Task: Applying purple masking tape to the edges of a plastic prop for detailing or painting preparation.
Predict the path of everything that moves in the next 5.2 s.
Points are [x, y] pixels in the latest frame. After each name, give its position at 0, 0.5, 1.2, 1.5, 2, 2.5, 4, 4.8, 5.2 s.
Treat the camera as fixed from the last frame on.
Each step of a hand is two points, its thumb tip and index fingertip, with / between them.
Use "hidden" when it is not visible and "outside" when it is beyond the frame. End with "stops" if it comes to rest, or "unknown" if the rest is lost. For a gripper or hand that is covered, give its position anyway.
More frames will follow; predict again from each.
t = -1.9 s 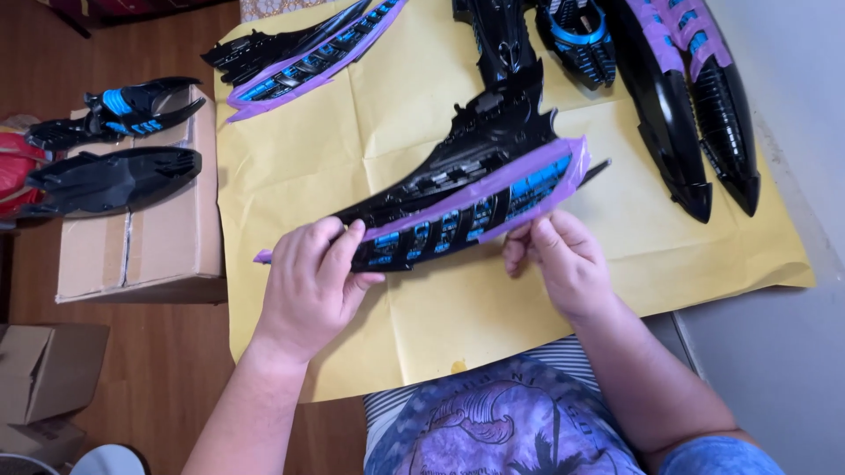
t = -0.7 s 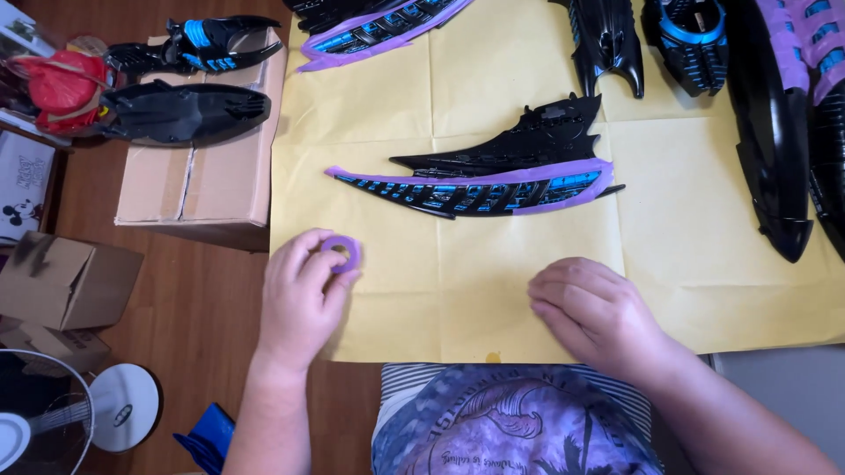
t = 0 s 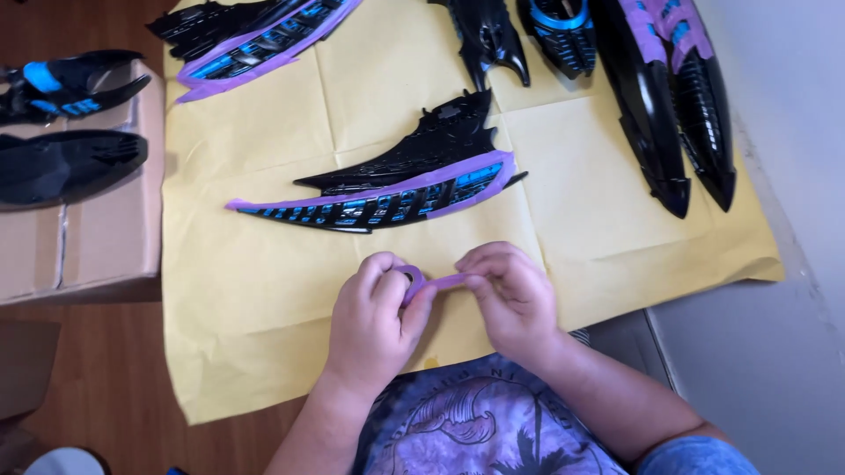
roll of purple masking tape: [408, 282] [479, 202] hidden hidden hidden hidden [340, 287] stops
left hand: [438, 284]/[406, 300] [490, 205]/[469, 192] [483, 198]/[474, 195] [480, 195]/[476, 192] [478, 189]/[475, 189] [487, 197]/[486, 192] [391, 239]/[367, 150] [375, 232]/[364, 134] [371, 233]/[361, 133]
right hand: [464, 273]/[467, 277] [547, 167]/[553, 162] [529, 173]/[534, 170] [527, 171]/[532, 170] [503, 182]/[510, 175] [504, 182]/[508, 179] [547, 162]/[531, 142] [555, 143]/[536, 128] [544, 160]/[534, 155]

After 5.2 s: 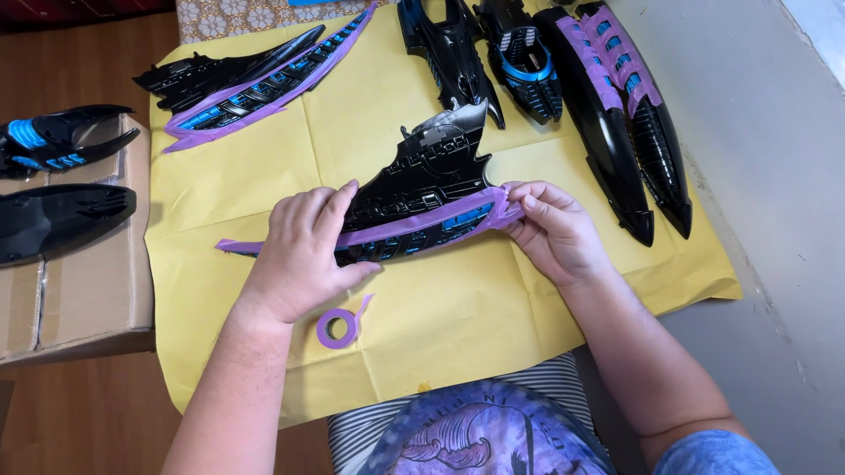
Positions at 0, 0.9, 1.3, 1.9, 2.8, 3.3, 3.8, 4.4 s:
black and blue plastic wing piece edged with purple tape: [403, 208] [401, 212] [397, 218] [397, 214] [381, 223] [370, 223] stops
roll of purple masking tape: [337, 329] [337, 329] [337, 329] [337, 329] [337, 329] [343, 332] [362, 356] [257, 323]
left hand: [366, 274]/[355, 182] [365, 269]/[351, 181] [364, 274]/[352, 186] [363, 274]/[352, 191] [349, 276]/[340, 204] [354, 349]/[343, 340] [379, 361]/[365, 374] [287, 321]/[252, 299]
right hand: [525, 199]/[515, 195] [518, 201]/[503, 203] [502, 218]/[507, 206] [516, 230]/[505, 211] [501, 236]/[492, 228] [413, 333]/[401, 300] [389, 362]/[387, 353] [515, 252]/[509, 249]

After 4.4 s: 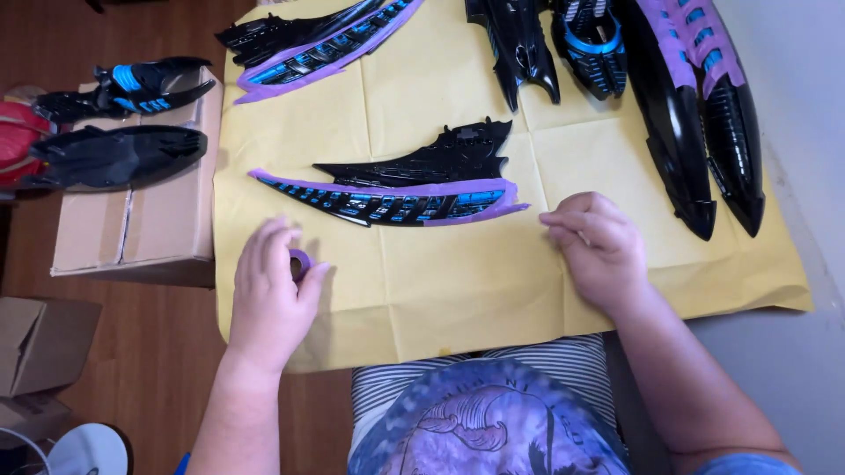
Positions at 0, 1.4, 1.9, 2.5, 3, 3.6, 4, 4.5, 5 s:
roll of purple masking tape: [297, 264] [293, 272] [293, 272] [293, 272] [293, 272] [293, 272] [293, 272] [293, 272] [324, 279]
left hand: [323, 263]/[294, 237] [319, 236]/[318, 205] [321, 239]/[320, 210] [321, 241]/[320, 213] [322, 243]/[323, 214] [321, 242]/[321, 214] [321, 240]/[321, 212] [285, 251]/[276, 238] [339, 292]/[324, 282]
right hand: [551, 224]/[545, 219] [528, 192]/[524, 162] [513, 185]/[518, 157] [510, 188]/[529, 153] [519, 185]/[524, 140] [504, 200]/[522, 146] [529, 183]/[518, 151] [564, 209]/[568, 180] [482, 254]/[476, 242]

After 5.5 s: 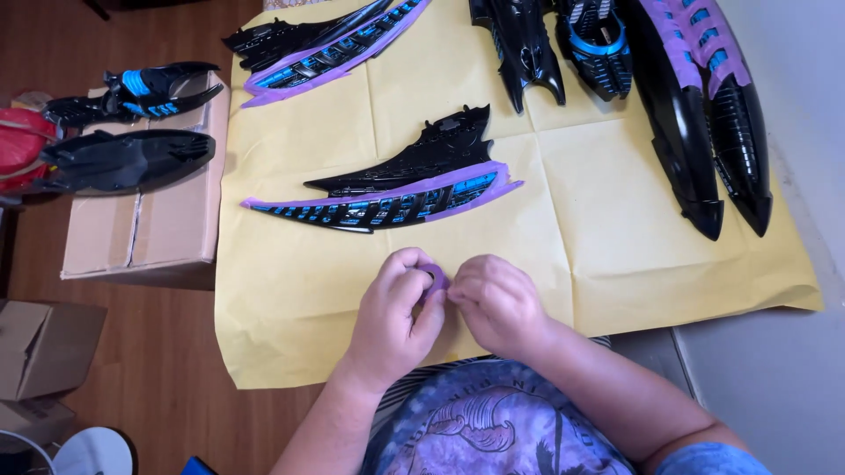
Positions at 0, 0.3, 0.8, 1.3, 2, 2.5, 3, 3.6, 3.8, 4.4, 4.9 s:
roll of purple masking tape: [430, 280] [432, 281] [437, 283] [399, 264] [386, 270] stops
left hand: [446, 288]/[431, 295] [444, 294]/[435, 290] [457, 293]/[437, 292] [414, 274]/[398, 274] [316, 235]/[312, 206] [312, 236]/[311, 209] [312, 236]/[311, 209] [310, 235]/[312, 210] [310, 236]/[312, 211] [316, 242]/[319, 217] [336, 271]/[322, 240]
right hand: [446, 288]/[448, 293] [468, 275]/[473, 252] [466, 286]/[459, 283] [526, 259]/[513, 261] [545, 178]/[541, 171] [528, 171]/[527, 131] [509, 160]/[520, 148] [506, 158]/[511, 153] [512, 161]/[517, 157] [551, 157]/[541, 141] [531, 213]/[525, 190]

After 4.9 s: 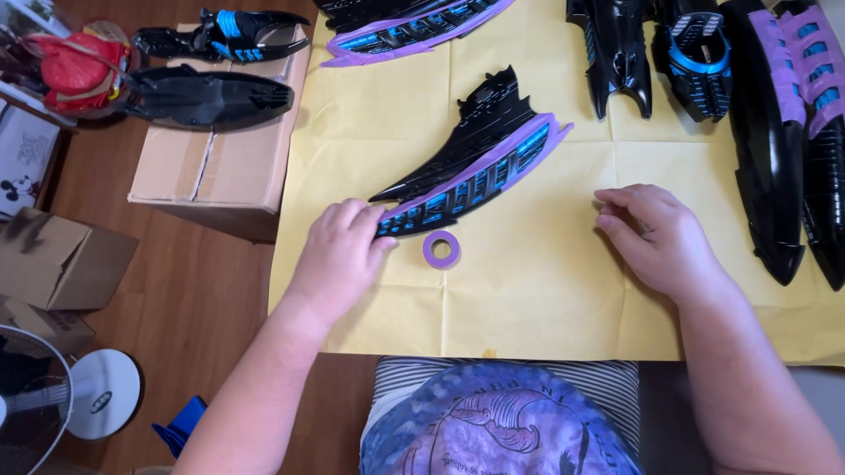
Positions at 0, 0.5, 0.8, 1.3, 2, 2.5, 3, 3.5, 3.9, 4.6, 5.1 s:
roll of purple masking tape: [441, 249] [434, 251] [492, 270] [501, 264] [496, 265] [502, 273] [501, 268] [500, 262] stops
left hand: [394, 242]/[385, 209] [439, 265]/[433, 258] [519, 291]/[495, 278] [526, 280]/[506, 266] [518, 281]/[498, 269] [522, 288]/[503, 274] [517, 283]/[498, 273] stops
right hand: [602, 219]/[599, 196] [524, 267]/[523, 252] [509, 280]/[511, 258] [516, 271]/[523, 269] [510, 269]/[518, 267] [524, 259]/[524, 264] [522, 260]/[523, 260] [515, 270]/[524, 270] [512, 267]/[518, 262] stops

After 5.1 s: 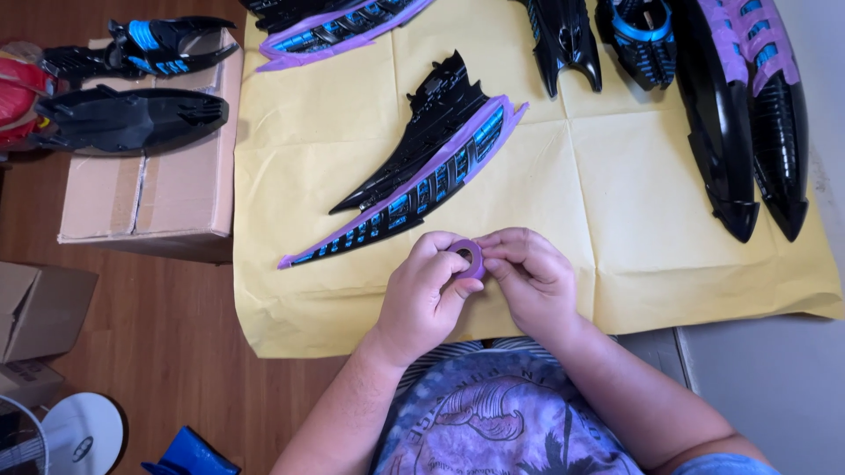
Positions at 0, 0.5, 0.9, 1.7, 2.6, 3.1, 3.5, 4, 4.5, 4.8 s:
roll of purple masking tape: [465, 259] [463, 258] [457, 272] [379, 242] [389, 248] stops
left hand: [485, 279]/[462, 271] [484, 264]/[455, 270] [484, 275]/[444, 288] [397, 225]/[371, 253] [400, 236]/[384, 252] stops
right hand: [479, 256]/[481, 254] [507, 255]/[500, 265] [492, 252]/[497, 257] [487, 168]/[490, 172] [471, 174]/[478, 174] [470, 175]/[477, 175] [469, 175]/[477, 175] [463, 175]/[475, 160] [447, 185]/[451, 146] [440, 186]/[436, 151]

